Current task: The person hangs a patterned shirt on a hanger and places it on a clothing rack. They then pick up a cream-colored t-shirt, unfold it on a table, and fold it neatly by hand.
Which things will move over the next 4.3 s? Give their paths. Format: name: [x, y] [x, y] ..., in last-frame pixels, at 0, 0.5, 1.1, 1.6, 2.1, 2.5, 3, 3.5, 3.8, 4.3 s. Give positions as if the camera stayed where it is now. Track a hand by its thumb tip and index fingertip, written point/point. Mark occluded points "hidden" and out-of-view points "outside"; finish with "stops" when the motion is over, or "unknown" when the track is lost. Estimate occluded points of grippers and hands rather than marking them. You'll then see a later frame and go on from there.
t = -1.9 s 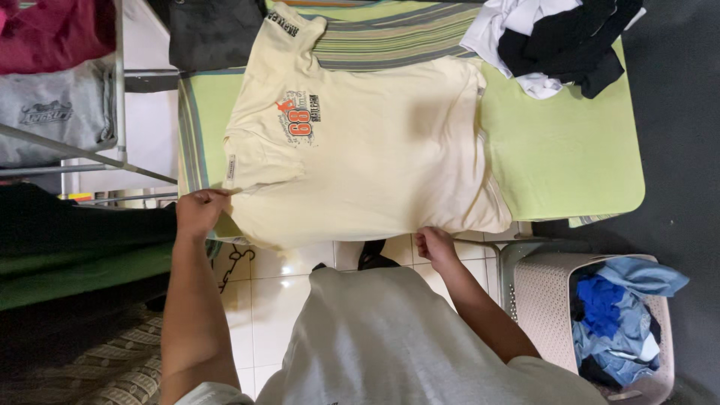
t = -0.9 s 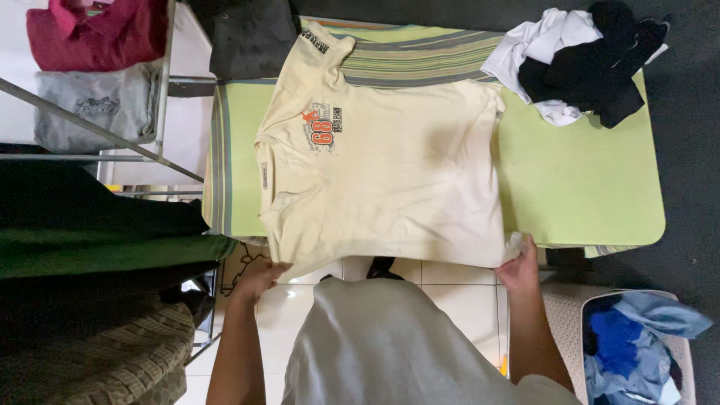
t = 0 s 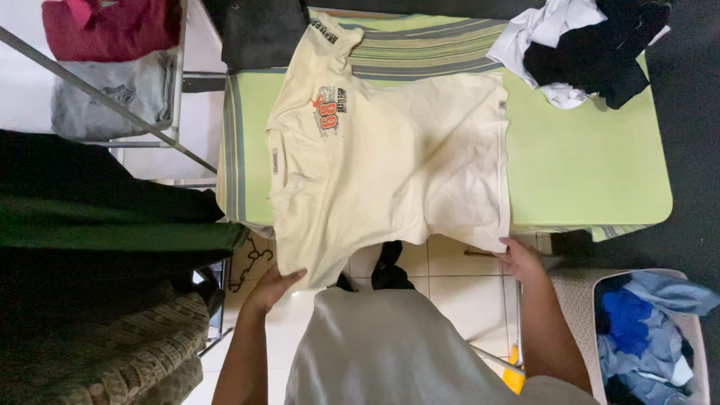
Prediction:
left hand: [298, 267]/[294, 258] [282, 271]/[288, 273] [269, 219]/[255, 219] [250, 201]/[236, 208] [272, 235]/[258, 235] [295, 264]/[292, 260] [290, 271]/[291, 274] [295, 239]/[276, 225] [295, 256]/[287, 251] [289, 274]/[290, 276]
right hand: [500, 238]/[500, 236] [540, 229]/[534, 221] [512, 225]/[513, 226] [517, 228]/[515, 228] [515, 232]/[510, 232] [502, 239]/[498, 239] [515, 239]/[513, 243] [511, 246]/[509, 243] [513, 241]/[512, 239] [524, 234]/[515, 227]

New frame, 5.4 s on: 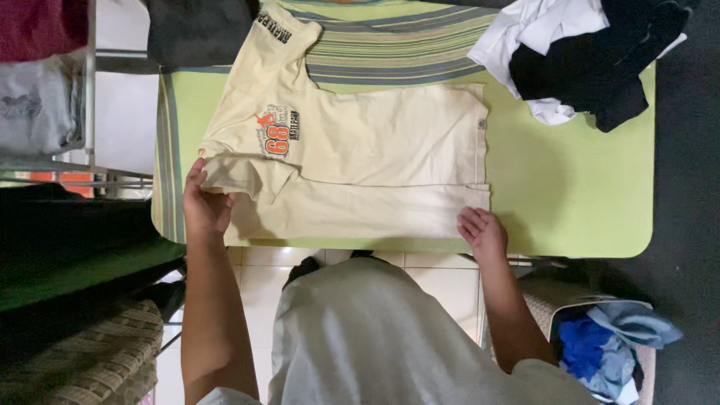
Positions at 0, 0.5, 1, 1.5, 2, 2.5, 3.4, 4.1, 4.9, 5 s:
cream t-shirt: [349, 163] [341, 166] [338, 157] [333, 154] [341, 158] [343, 158] [355, 160] [353, 154] [349, 152] [348, 146]
left hand: [202, 173]/[203, 157] [204, 150]/[174, 119] [208, 231]/[203, 223] [207, 204]/[187, 206] [227, 123]/[222, 112] [236, 199]/[239, 194] [220, 128]/[211, 121] [219, 103]/[214, 105] [209, 97]/[201, 87] [226, 101]/[217, 86]
right hand: [485, 214]/[476, 210] [343, 206]/[345, 198] [291, 144]/[304, 143] [296, 125]/[302, 130] [284, 128]/[286, 122] [335, 197]/[327, 186] [472, 112]/[482, 123] [475, 91]/[484, 93] [481, 100]/[489, 99] [466, 99]/[477, 90]

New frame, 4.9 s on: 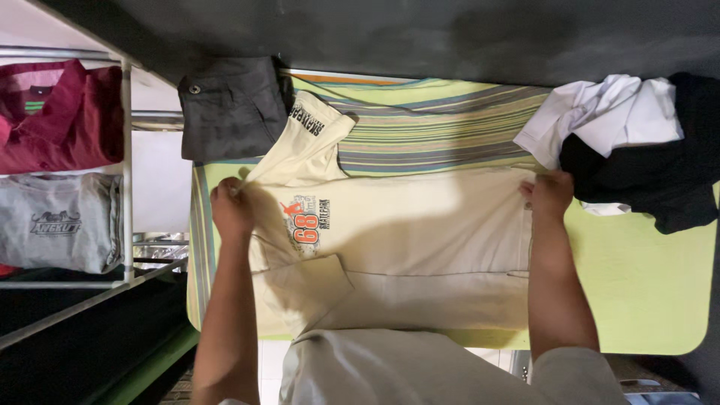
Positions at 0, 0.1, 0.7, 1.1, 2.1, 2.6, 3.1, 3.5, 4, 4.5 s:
cream t-shirt: [388, 245] [387, 247] [380, 246] [380, 246] [383, 247] [385, 241] [378, 277] [389, 280] [391, 273] [393, 274]
left hand: [238, 191]/[231, 181] [257, 198]/[247, 187] [337, 226]/[319, 198] [338, 224]/[320, 197] [306, 120]/[293, 93] [266, 124]/[269, 111] [271, 333]/[268, 317] [249, 246]/[230, 241] [247, 222]/[248, 231] [238, 219]/[243, 227]
right hand: [539, 174]/[549, 172] [522, 179]/[538, 170] [464, 207]/[472, 182] [453, 240]/[465, 215] [486, 181]/[482, 162] [495, 179]/[498, 170] [507, 257]/[507, 239] [545, 248]/[558, 239] [540, 234]/[547, 241] [542, 246]/[545, 246]

